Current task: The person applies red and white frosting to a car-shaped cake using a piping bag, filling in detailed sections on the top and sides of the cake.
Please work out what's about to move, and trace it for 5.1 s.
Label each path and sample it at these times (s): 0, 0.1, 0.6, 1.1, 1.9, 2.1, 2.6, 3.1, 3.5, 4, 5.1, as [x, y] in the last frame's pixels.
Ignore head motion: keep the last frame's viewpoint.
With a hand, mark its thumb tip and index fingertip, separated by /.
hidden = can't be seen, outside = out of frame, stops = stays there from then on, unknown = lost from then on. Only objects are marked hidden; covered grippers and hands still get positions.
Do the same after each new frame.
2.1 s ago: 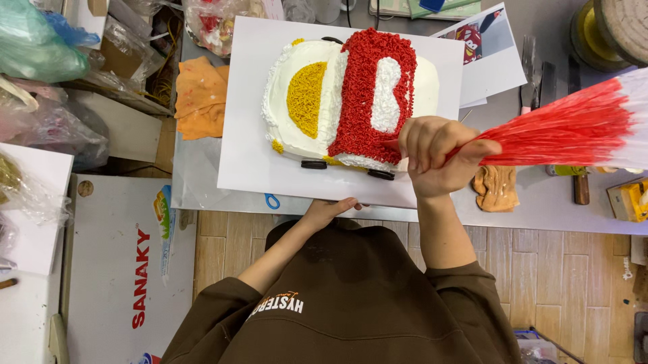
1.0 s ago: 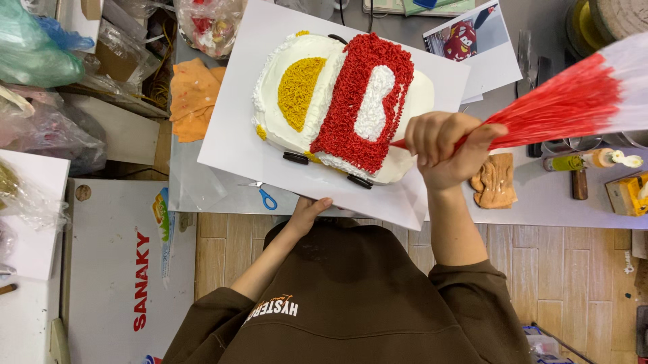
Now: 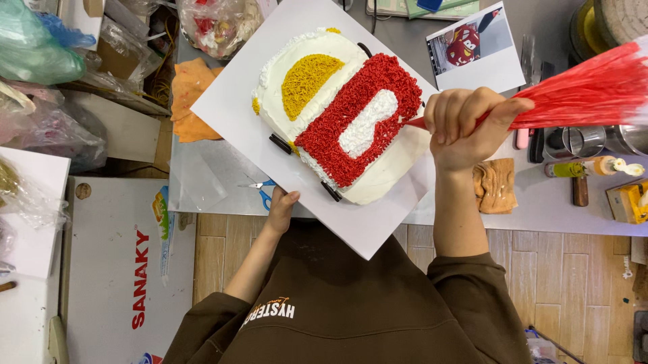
piping bag of red frosting: [557, 99] [560, 98] [554, 109] [519, 137] [547, 144] [557, 132] [560, 116] [545, 117] [537, 127] [567, 90] [553, 113]
right hand: [529, 111]/[469, 134] [536, 108]/[473, 130] [524, 126]/[464, 143] [459, 174]/[419, 186] [511, 163]/[450, 173] [530, 144]/[466, 155] [532, 132]/[466, 149] [495, 146]/[440, 159] [493, 156]/[443, 169] [533, 98]/[470, 121] [491, 139]/[440, 153]

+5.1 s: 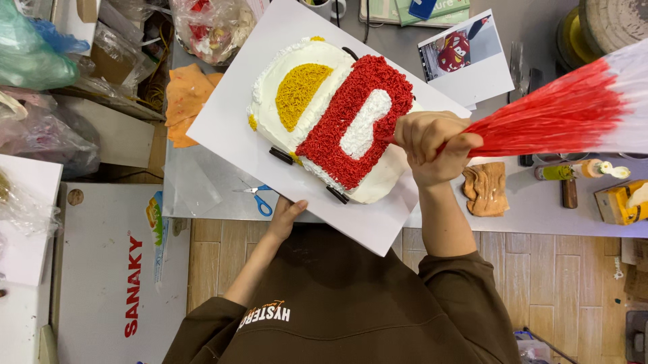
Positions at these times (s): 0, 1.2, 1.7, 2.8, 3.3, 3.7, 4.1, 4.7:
car-shaped cake on white board: [333, 117] [347, 95] [348, 95] [348, 95] [348, 95] [348, 95] [348, 95] [336, 110]
piping bag of red frosting: [539, 119] [571, 214] [543, 288] [268, 341] [373, 345] [536, 319] [572, 240] [557, 214]
left hand: [303, 203]/[306, 189] [280, 197]/[279, 177] [230, 219]/[238, 185] [277, 346]/[275, 344] outside [226, 280]/[261, 274] [266, 256]/[294, 251] [293, 245]/[302, 218]
right hand: [482, 143]/[434, 158] [549, 186]/[538, 176] [532, 258]/[521, 246] [194, 312]/[193, 304] [330, 296]/[310, 303] [574, 309]/[520, 285] [618, 212]/[561, 217] [613, 214]/[570, 206]

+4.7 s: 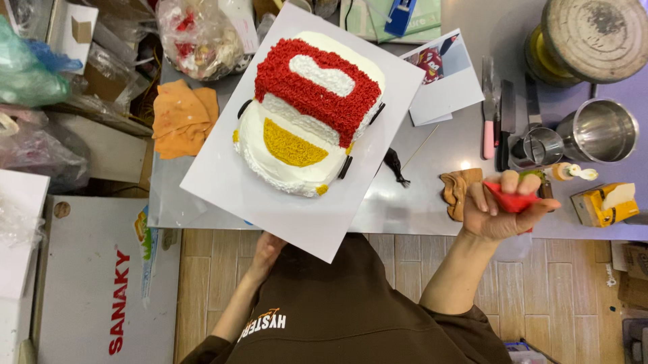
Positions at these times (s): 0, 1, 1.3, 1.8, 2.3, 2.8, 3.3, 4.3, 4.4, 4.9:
car-shaped cake on white board: [308, 114] [311, 117] [312, 117] [310, 112] [302, 119] [304, 121] [304, 122] [298, 120] [299, 120] [296, 124]
piping bag of red frosting: [514, 205] [467, 173] [462, 169] [498, 200] [434, 86] [411, 58] [416, 61] [509, 135] [515, 164] [499, 207]
left hand: [272, 247]/[283, 221] [275, 223]/[276, 211] [279, 227]/[281, 216] [285, 237]/[283, 217] [275, 232]/[273, 214] [279, 235]/[281, 219] [276, 234]/[279, 216] [212, 243]/[237, 202] [180, 236]/[229, 198] [231, 221]/[247, 201]
right hand: [565, 202]/[525, 196] [395, 137]/[381, 148] [408, 137]/[378, 152] [480, 182]/[472, 165] [390, 81]/[361, 112] [321, 58]/[326, 95] [333, 59]/[338, 99] [554, 143]/[487, 146] [579, 174]/[510, 170] [504, 181]/[470, 177]

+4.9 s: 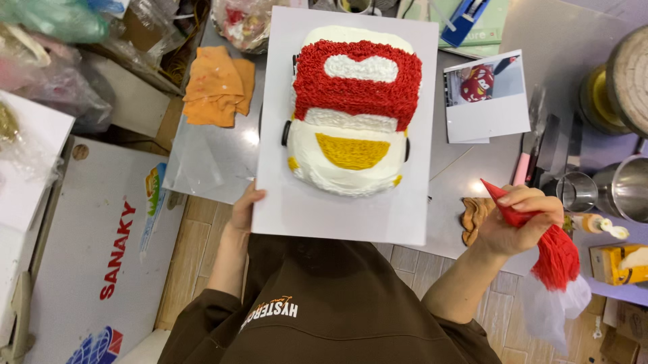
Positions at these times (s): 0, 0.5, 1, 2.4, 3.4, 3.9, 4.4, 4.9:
car-shaped cake on white board: [352, 110] [361, 117] [347, 120] [350, 123] [349, 115] [356, 115] [350, 118] [346, 122]
piping bag of red frosting: [552, 248] [552, 271] [517, 245] [521, 185] [596, 182] [526, 214] [494, 217] [493, 229]
left hand: [261, 192]/[278, 175] [271, 204]/[312, 188] [270, 190]/[274, 174] [225, 182]/[265, 157] [195, 184]/[252, 146] [209, 181]/[263, 156] [202, 183]/[242, 152] [262, 212]/[288, 191]
right hand: [566, 224]/[526, 209] [583, 263]/[540, 230] [525, 234]/[479, 214] [423, 187]/[417, 197] [646, 193]/[584, 177] [508, 196]/[457, 193] [487, 199]/[449, 192] [495, 208]/[459, 206]

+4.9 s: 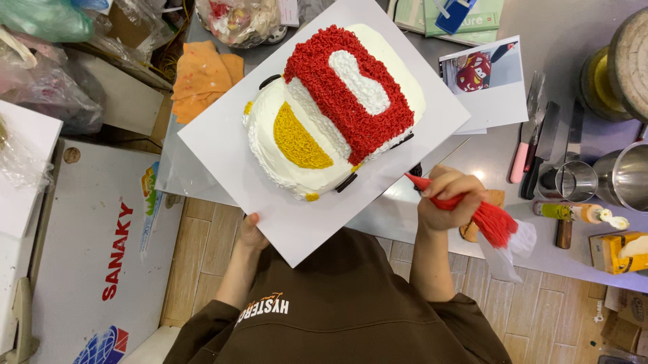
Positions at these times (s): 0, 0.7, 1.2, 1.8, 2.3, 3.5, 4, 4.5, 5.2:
car-shaped cake on white board: [332, 111] [338, 109] [337, 108] [345, 110] [345, 106] [361, 89] [366, 77] [372, 72] [363, 83]
piping bag of red frosting: [484, 216] [484, 235] [498, 228] [507, 235] [524, 238] [515, 196] [517, 185] [550, 224] [444, 231]
left hand: [251, 210]/[278, 186] [226, 198]/[262, 169] [226, 188]/[257, 166] [322, 205]/[331, 193] [318, 201]/[326, 190] [314, 193]/[299, 176] [325, 171]/[321, 157] [310, 166]/[309, 150] [336, 194]/[340, 187]
right hand: [485, 194]/[449, 194] [471, 216]/[417, 193] [499, 219]/[444, 195] [509, 224]/[469, 209] [543, 217]/[503, 206] [461, 132]/[457, 128] [469, 120]/[453, 112] [556, 154]/[538, 153] [438, 204]/[399, 182]

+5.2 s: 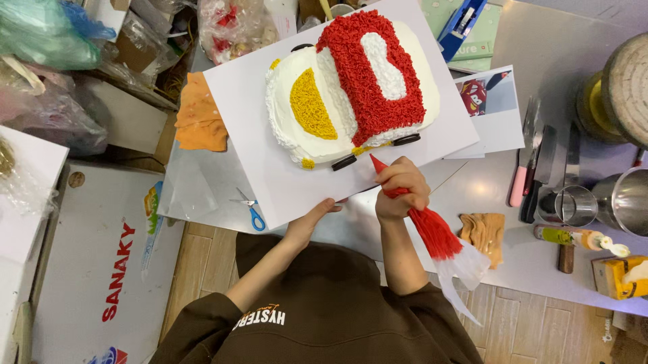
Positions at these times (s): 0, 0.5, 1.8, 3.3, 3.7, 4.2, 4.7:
piping bag of red frosting: [431, 231] [429, 222] [435, 222] [443, 220] stops
left hand: [328, 201]/[333, 194] [340, 204]/[350, 194] stops
right hand: [422, 204]/[386, 184] [414, 191]/[383, 172] [421, 189]/[389, 174] [426, 184]/[397, 170] [433, 186]/[399, 170] [434, 192]/[398, 173] [425, 188]/[395, 174]

